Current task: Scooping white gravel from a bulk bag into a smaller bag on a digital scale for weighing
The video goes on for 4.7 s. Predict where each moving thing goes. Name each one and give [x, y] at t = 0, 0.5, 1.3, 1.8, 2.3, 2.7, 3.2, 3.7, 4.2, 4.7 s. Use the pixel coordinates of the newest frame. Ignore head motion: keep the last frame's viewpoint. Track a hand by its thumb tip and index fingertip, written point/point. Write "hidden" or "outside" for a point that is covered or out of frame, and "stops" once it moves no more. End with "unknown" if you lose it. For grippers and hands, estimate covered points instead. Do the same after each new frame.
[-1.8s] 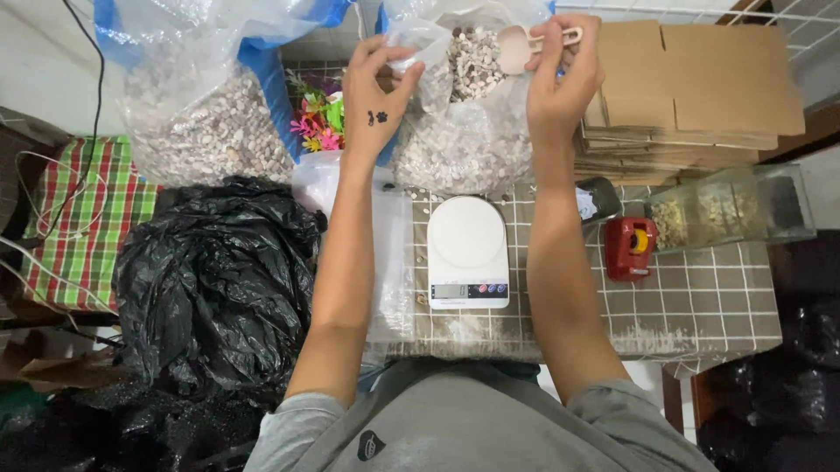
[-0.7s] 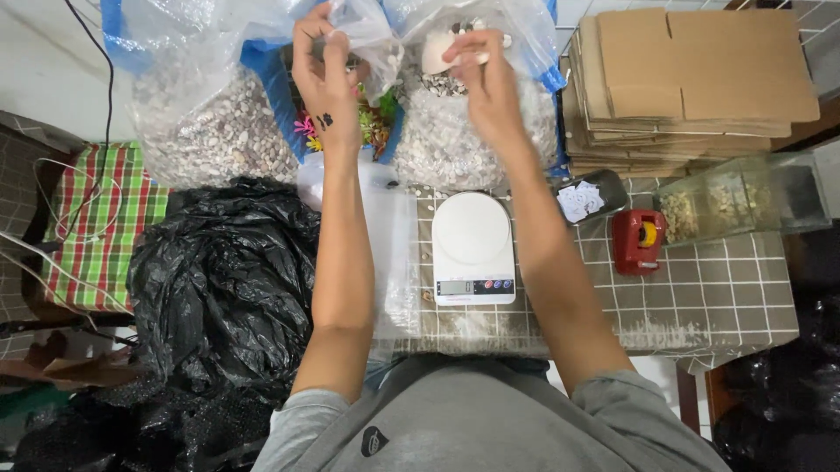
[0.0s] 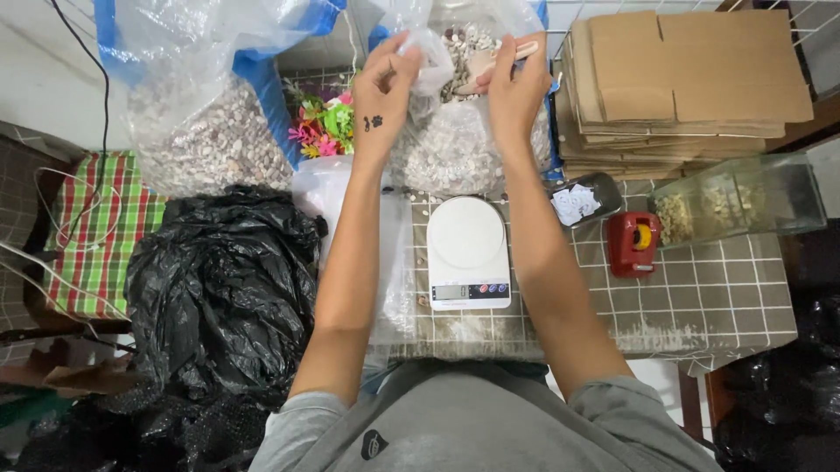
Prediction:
pale pink plastic scoop: [488, 64] [500, 56] [483, 42] [468, 45] [499, 56] [482, 61] [498, 45] [538, 24] [472, 39] [501, 61]
small clear plastic bag: [427, 68] [436, 66] [437, 79] [440, 70] [404, 69] [402, 72] [424, 65] [444, 62] [444, 69] [425, 64]
left hand: [413, 55]/[410, 92] [420, 71]/[422, 31] [428, 68]/[422, 26] [424, 66]/[417, 27] [374, 63]/[372, 24] [409, 60]/[400, 56] [427, 71]/[436, 48] [421, 58]/[429, 25] [430, 62]/[427, 21] [394, 65]/[401, 24]
right hand: [509, 39]/[506, 55] [532, 43]/[533, 47] [519, 27]/[511, 35] [488, 46]/[477, 42] [524, 26]/[518, 45] [495, 59]/[491, 53] [534, 46]/[536, 41] [608, 19]/[589, 21] [491, 36]/[481, 28] [526, 31]/[520, 37]

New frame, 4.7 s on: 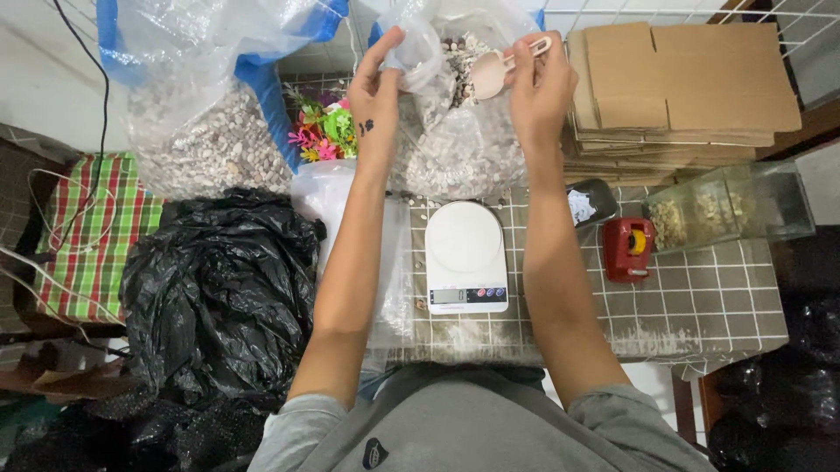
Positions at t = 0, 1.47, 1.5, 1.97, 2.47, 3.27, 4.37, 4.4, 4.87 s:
pale pink plastic scoop: [497, 69] hidden hidden hidden [474, 75] [448, 80] [499, 86] [500, 87] [521, 91]
small clear plastic bag: [423, 71] [472, 133] [471, 133] [468, 128] [462, 124] [448, 130] [433, 127] [434, 127] [434, 115]
left hand: [392, 72]/[399, 32] [457, 113]/[455, 122] [456, 113]/[452, 121] [459, 109]/[444, 122] [446, 97]/[438, 118] [437, 115]/[437, 134] [423, 77]/[422, 76] [423, 77]/[421, 78] [420, 70]/[425, 90]

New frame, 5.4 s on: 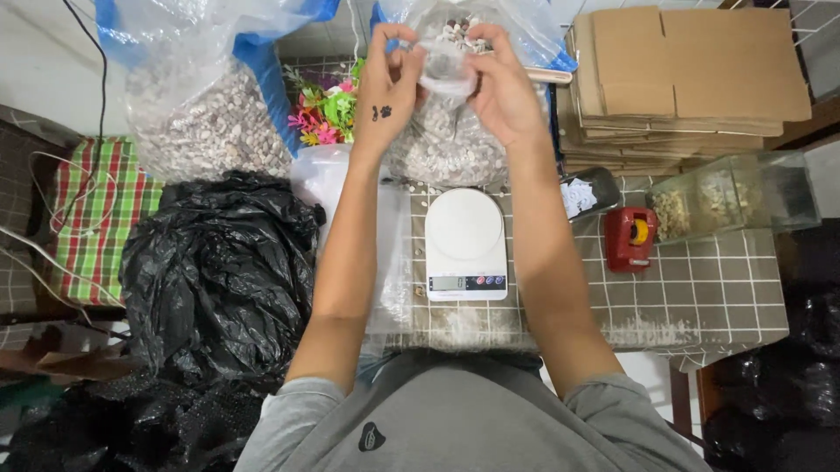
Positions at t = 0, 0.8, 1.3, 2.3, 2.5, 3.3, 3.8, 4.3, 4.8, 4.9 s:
pale pink plastic scoop: [530, 73] [530, 73] [530, 73] [531, 29] [540, 15] [477, 24] [510, 47] [499, 49] [537, 19] [537, 13]
small clear plastic bag: [444, 92] [431, 92] [434, 84] [441, 63] [444, 65] [442, 68] [425, 59] [419, 66] [431, 65] [439, 64]
left hand: [417, 46]/[416, 43] [413, 64]/[429, 66] [405, 56]/[420, 53] [436, 70]/[437, 51] [437, 70]/[433, 42] [434, 69]/[423, 61] [415, 45]/[405, 51] [411, 54]/[402, 43] [403, 41]/[422, 14] [420, 51]/[427, 9]
right hand: [462, 63]/[459, 41] [439, 75]/[433, 65] [513, 74]/[537, 59] [586, 13]/[562, 21] [599, 5]/[570, 11] [518, 11]/[500, 14] [551, 3]/[541, 30] [531, 33]/[517, 38] [594, 4]/[567, 9] outside/[572, 3]

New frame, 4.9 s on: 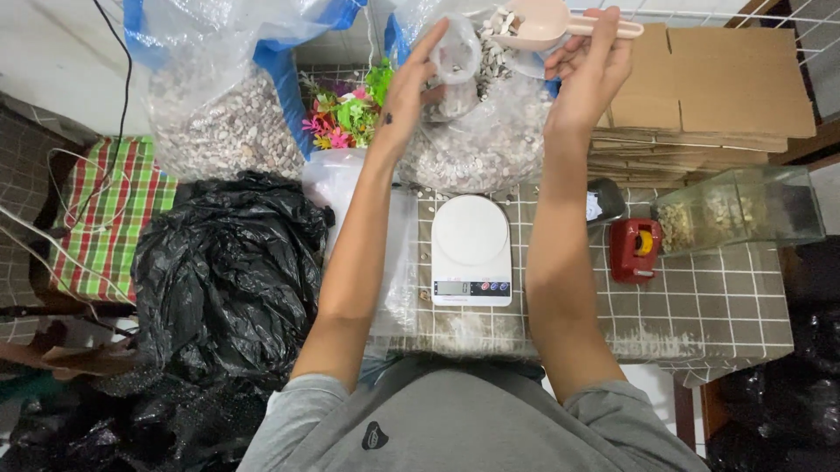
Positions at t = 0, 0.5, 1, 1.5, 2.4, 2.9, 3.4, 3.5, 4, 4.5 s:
pale pink plastic scoop: [551, 25] [510, 26] [500, 32] [536, 29] [536, 35] [488, 42] [511, 66] [499, 71] [511, 46] [506, 24]
small clear plastic bag: [453, 73] [453, 72] [456, 73] [452, 74] [453, 87] [450, 90] [443, 83] [443, 84] [444, 81] [448, 75]
left hand: [435, 61]/[443, 21] [430, 73]/[438, 15] [438, 65]/[449, 51] [430, 56]/[433, 54] [438, 58]/[443, 49] [429, 51]/[437, 55] [409, 48]/[419, 44] [410, 48]/[419, 43] [417, 44]/[424, 41] [447, 72]/[428, 16]
right hand: [613, 16]/[583, 19] [556, 21]/[539, 14] [533, 23]/[520, 27] [583, 21]/[572, 23] [587, 25]/[567, 40] [516, 37]/[498, 37] [539, 32]/[533, 50] [529, 39]/[522, 54] [558, 34]/[539, 41] [559, 17]/[539, 14]

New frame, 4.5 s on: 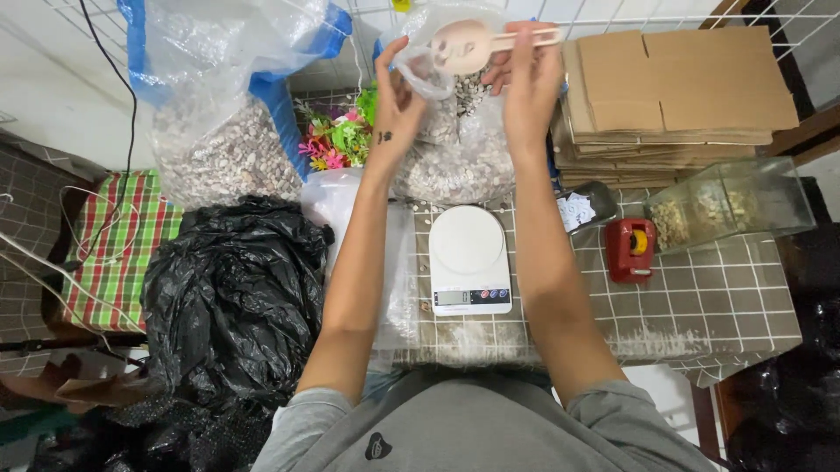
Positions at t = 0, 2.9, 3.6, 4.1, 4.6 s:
small clear plastic bag: [430, 94] [435, 213] [476, 237] stops
left hand: [428, 92]/[406, 42] [383, 211]/[386, 207] [419, 230]/[421, 205] [437, 194]/[445, 183] [507, 232]/[474, 169]
right hand: [526, 35]/[508, 34] [463, 200]/[492, 164] [508, 221]/[521, 187] [526, 157]/[536, 152] [516, 103]/[528, 91]

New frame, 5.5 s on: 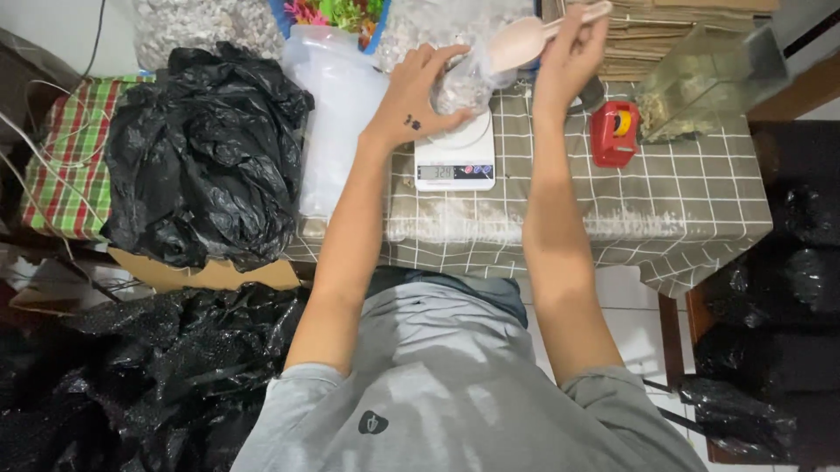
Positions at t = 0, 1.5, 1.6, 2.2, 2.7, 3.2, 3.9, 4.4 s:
pale pink plastic scoop: [530, 38] [516, 53] [523, 51] outside [514, 42] [506, 64] [505, 65] [510, 59]
left hand: [471, 109]/[469, 49] [464, 86]/[471, 74] [460, 92]/[463, 76] [462, 73]/[451, 89] [449, 61]/[463, 56] [447, 51]/[450, 34] [459, 98]/[464, 69] [462, 98]/[468, 50]
right hand: [578, 12]/outside [558, 24]/[541, 27] [570, 21]/[555, 32] outside [577, 11]/[565, 6] [559, 22]/[549, 20] [552, 19]/[537, 25] [553, 20]/[540, 20]

